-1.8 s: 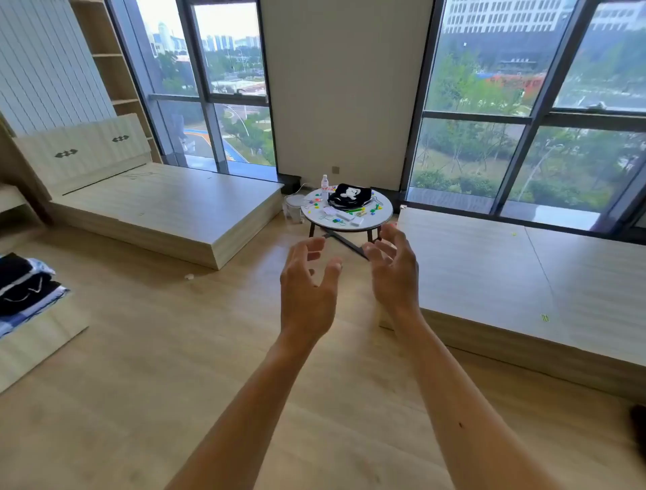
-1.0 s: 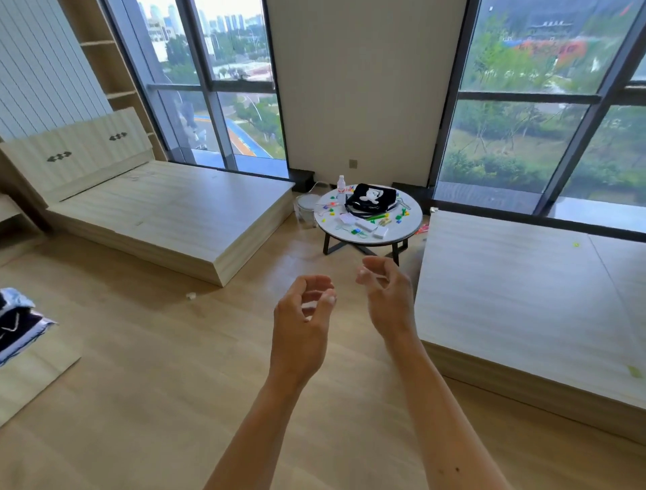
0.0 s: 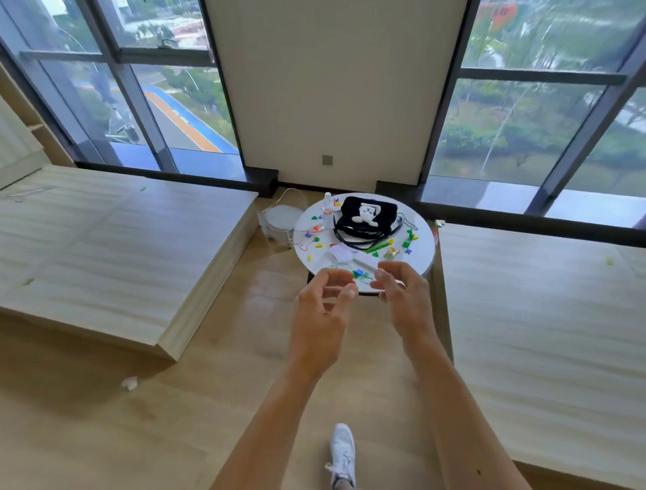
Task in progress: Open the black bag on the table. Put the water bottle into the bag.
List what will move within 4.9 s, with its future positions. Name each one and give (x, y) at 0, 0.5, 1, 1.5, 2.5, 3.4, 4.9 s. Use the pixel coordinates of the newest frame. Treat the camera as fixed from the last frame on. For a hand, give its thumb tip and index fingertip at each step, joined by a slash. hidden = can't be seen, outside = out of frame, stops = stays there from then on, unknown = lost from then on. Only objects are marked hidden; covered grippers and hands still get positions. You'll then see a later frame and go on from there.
left hand: (354, 285)/(358, 279) (342, 176)/(345, 173) (349, 152)/(352, 152) (360, 193)/(361, 194) (374, 234)/(371, 232) (372, 223)/(369, 226) (349, 232)/(351, 225)
right hand: (377, 270)/(376, 266) (358, 180)/(356, 177) (361, 165)/(362, 165) (366, 198)/(367, 197) (373, 237)/(374, 229) (380, 228)/(379, 227) (329, 216)/(329, 206)

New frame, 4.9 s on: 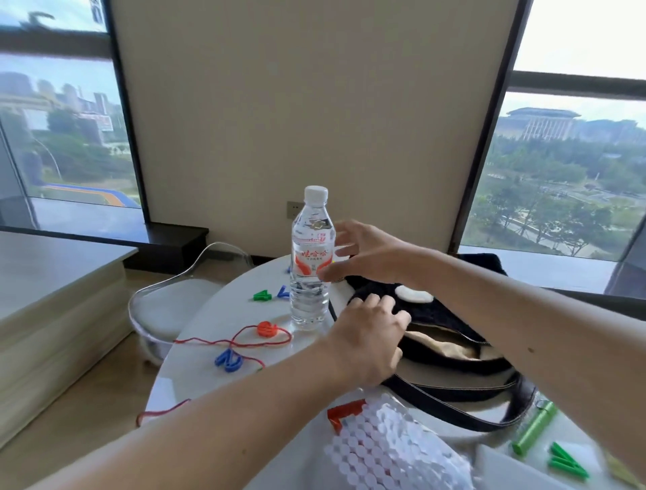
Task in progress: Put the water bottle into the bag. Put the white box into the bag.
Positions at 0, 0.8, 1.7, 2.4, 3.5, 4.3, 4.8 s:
black plush bag with white bear: (434, 308) (442, 304) (424, 292) (457, 284) (453, 315) (512, 353) (511, 339)
clear water bottle: (312, 261) (393, 176) (481, 284) hidden hidden hidden hidden
flat white box: (515, 473) (515, 473) (515, 473) (515, 473) (515, 473) outside outside
left hand: (402, 342)/(401, 315) (404, 336)/(397, 321) (422, 290)/(435, 238) (416, 290)/(452, 231) (419, 333)/(430, 278) (545, 339)/(541, 309) (536, 373)/(529, 338)
right hand: (318, 277)/(319, 238) (369, 198)/(399, 164) (464, 311)/(499, 256) (448, 274)/(437, 257) (525, 472)/(532, 440) outside outside

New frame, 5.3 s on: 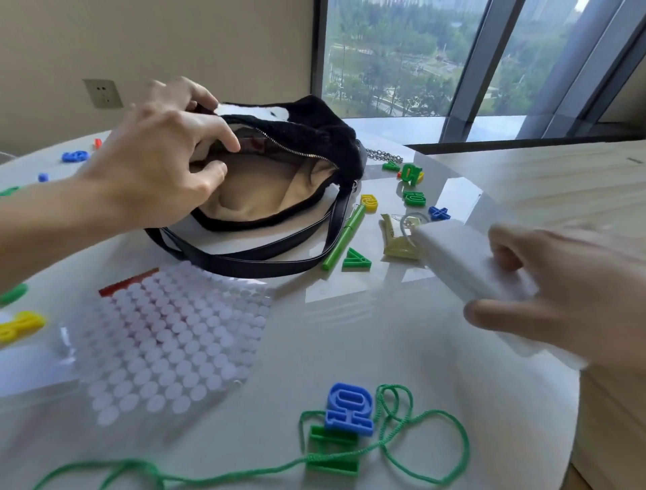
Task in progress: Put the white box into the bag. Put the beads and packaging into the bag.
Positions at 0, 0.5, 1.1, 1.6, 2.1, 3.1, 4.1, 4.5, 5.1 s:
black plush bag with white bear: (268, 162) (250, 141) (255, 134) (244, 143) stops
flat white box: (479, 268) (280, 173) (243, 169) (221, 167) (187, 160) (187, 160) hidden hidden hidden
flat white box with cord loop: (474, 293) (263, 187) (236, 185) (223, 183) (200, 177) (200, 177) hidden hidden hidden
sheet of white dots: (172, 338) (172, 338) (172, 338) (172, 338) (172, 338) (241, 271) (235, 197) (242, 188) (246, 195)
red packet: (129, 284) (129, 284) (129, 284) (129, 284) (129, 284) (165, 333) (205, 202) (224, 199) (224, 203)
left hand: (222, 164)/(236, 150) (212, 152)/(208, 118) (213, 142)/(247, 80) (186, 171)/(216, 116) (109, 328)/(107, 291) (177, 355)/(164, 298) (140, 104)/(217, 157) (220, 152)/(233, 141) (233, 172)/(222, 148)
right hand: (459, 316)/(498, 274) (273, 212)/(301, 174) (218, 163)/(220, 152) (255, 182)/(243, 163) (185, 334)/(293, 305) (259, 281)/(242, 257) (252, 214)/(236, 186) (242, 193)/(233, 178) (348, 180)/(348, 161)

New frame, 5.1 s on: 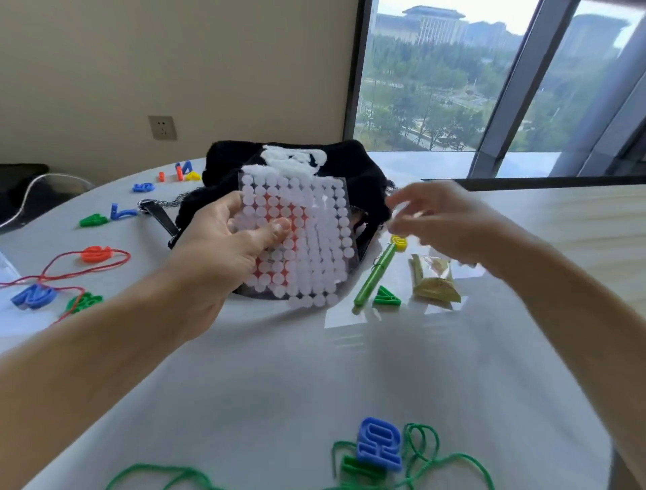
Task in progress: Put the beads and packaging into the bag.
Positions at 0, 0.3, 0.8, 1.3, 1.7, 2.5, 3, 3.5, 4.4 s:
black plush bag with white bear: (293, 182) (293, 182) (293, 182) (293, 182) (286, 197) (300, 174) (304, 177) (298, 181) (310, 195)
sheet of white dots: (296, 237) (298, 243) (296, 243) (310, 222) (384, 162) hidden hidden (294, 201) (294, 201)
red packet: (275, 242) (278, 248) (280, 243) (318, 204) (351, 169) hidden hidden hidden hidden
gold snack packet: (434, 278) (439, 284) (322, 209) (297, 224) (357, 169) hidden hidden hidden hidden
green pen: (374, 276) (374, 276) (374, 276) (374, 276) (374, 276) (374, 276) (374, 276) (374, 276) (373, 246)
left hand: (288, 218)/(280, 198) (290, 226)/(290, 206) (271, 212)/(284, 202) (235, 163)/(286, 187) (260, 197)/(259, 182) (256, 172)/(269, 139) (247, 181)/(267, 142) (245, 187)/(272, 151) (253, 198)/(275, 151)
right hand: (384, 225)/(384, 207) (426, 289)/(430, 267) (338, 205)/(336, 205) (299, 227)/(297, 204) (363, 170)/(387, 138) (270, 182)/(269, 166) (263, 208)/(260, 164) (351, 200)/(333, 157) (373, 249)/(365, 244)

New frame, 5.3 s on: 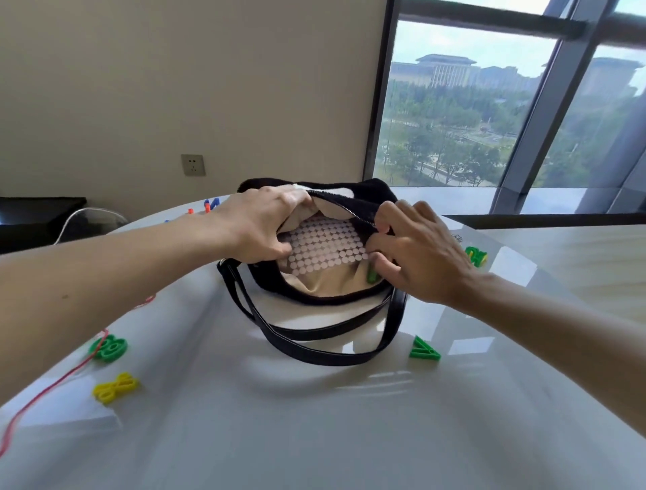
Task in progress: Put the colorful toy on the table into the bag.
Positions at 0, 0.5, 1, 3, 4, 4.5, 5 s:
green letter A bead: (424, 351) (430, 348) outside hidden hidden hidden hidden
green lace with letter beads: outside outside outside (116, 372) (26, 350) outside outside
left hand: (289, 249)/(310, 206) (331, 441)/(346, 349) outside (137, 323)/(92, 393) outside/(34, 296) outside outside
right hand: (375, 253)/(380, 254) (412, 373)/(414, 366) outside (203, 295)/(193, 303) outside outside/(32, 318) (29, 446)/(35, 428)

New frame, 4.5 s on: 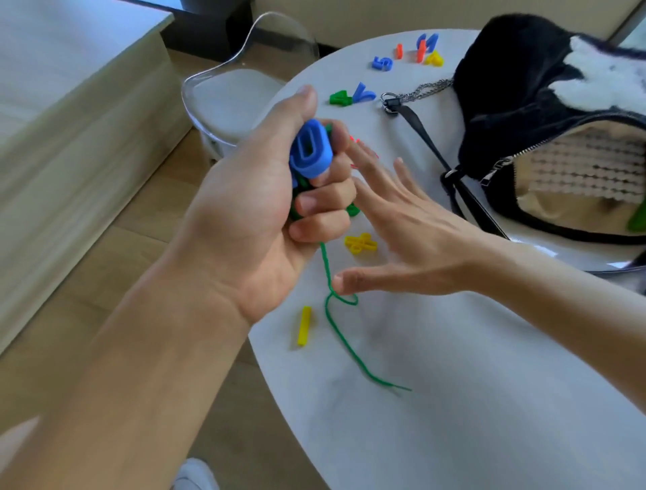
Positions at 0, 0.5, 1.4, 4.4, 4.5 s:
green lace with letter beads: (311, 162) (311, 146) (272, 174) (413, 195) (466, 191)
red lace with orange bead: (355, 152) (355, 152) hidden (388, 232) (426, 230)
yellow letter bead: (360, 243) (360, 243) (325, 186) hidden hidden
left hand: (314, 91)/(334, 147) (320, 62)/(340, 136) (256, 113)/(288, 150) unknown
right hand: (325, 283)/(317, 161) (320, 268)/(316, 254) (299, 187)/(310, 165) (519, 170)/(560, 218) (534, 139)/(577, 199)

